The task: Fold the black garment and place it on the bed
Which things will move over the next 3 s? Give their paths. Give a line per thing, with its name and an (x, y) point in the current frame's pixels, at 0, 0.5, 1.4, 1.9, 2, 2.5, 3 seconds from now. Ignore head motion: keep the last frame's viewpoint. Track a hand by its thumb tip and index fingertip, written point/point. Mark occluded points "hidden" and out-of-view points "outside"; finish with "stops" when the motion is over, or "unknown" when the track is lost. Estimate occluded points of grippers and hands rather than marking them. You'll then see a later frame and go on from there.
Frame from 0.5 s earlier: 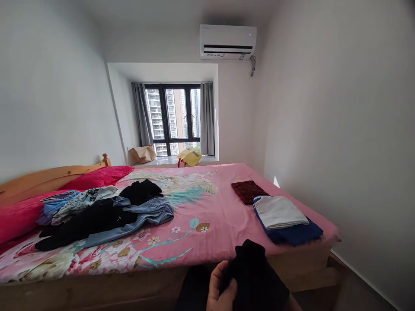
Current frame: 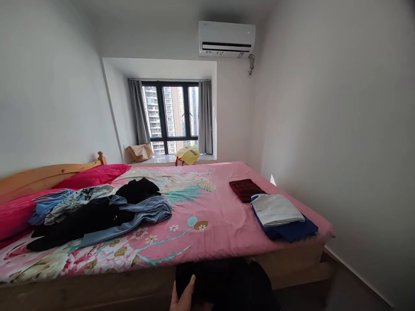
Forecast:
black shorts: hidden (222, 286) (228, 303) (216, 298) (218, 267) (224, 186) (225, 204)

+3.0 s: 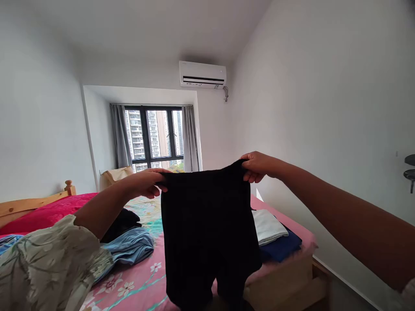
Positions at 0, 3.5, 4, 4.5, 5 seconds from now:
black shorts: (207, 233) hidden outside outside outside

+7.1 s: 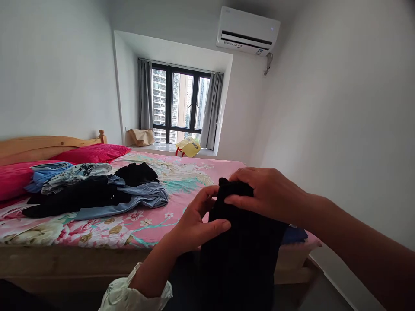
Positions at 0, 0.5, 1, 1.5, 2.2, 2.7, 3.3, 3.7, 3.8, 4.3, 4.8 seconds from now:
black shorts: (243, 246) (225, 231) (243, 232) (205, 176) (196, 219) (197, 221) (200, 216) (196, 219) (196, 218) (215, 217) (202, 212)
left hand: (227, 224)/(224, 194) (210, 246)/(204, 245) (209, 265)/(209, 260) (158, 185)/(162, 180) (161, 231)/(165, 228) (171, 202)/(177, 200) (191, 206)/(193, 205) (223, 262)/(230, 254) (215, 244)/(222, 241) (223, 225)/(220, 216) (207, 250)/(208, 245)
right hand: (229, 198)/(231, 185) (235, 172)/(240, 152) (254, 182)/(254, 172) (244, 177)/(243, 173) (229, 221)/(231, 228) (226, 220)/(226, 224) (227, 221)/(227, 222) (227, 220)/(227, 221) (227, 220)/(227, 222) (239, 212)/(237, 213) (213, 207)/(217, 205)

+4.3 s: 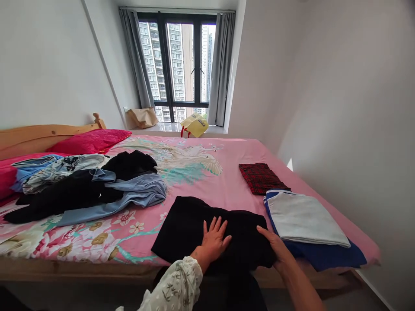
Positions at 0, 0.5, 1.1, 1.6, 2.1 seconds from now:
black shorts: (217, 235) (197, 232) (197, 231) (204, 232) (208, 230)
left hand: (230, 237)/(227, 221) (205, 284)/(208, 272) (196, 263)/(204, 258) (207, 225)/(209, 216) (233, 208)/(230, 207)
right hand: (255, 226)/(250, 223) (215, 217)/(222, 209) (232, 239)/(235, 238) (221, 252)/(225, 251) unknown

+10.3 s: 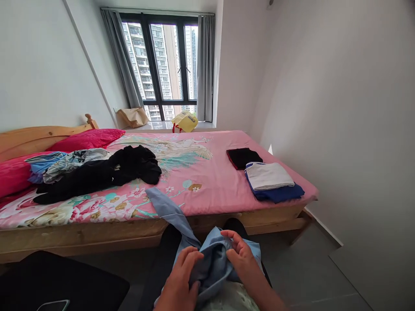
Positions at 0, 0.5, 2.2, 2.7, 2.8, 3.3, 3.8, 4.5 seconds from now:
light blue leggings: (213, 259) (220, 255) (220, 234) (214, 135) (217, 96) (215, 135) (233, 179) (222, 191)
left hand: (195, 288)/(203, 263) (192, 265)/(185, 261) (175, 208)/(172, 220) (137, 49)/(153, 50) outside outside (135, 80)/(159, 106) (144, 126)/(142, 143)
right hand: (225, 254)/(221, 236) (255, 229)/(251, 223) (270, 204)/(261, 194) (318, 39)/(303, 52) outside outside (344, 49)/(330, 72) (324, 104)/(297, 121)

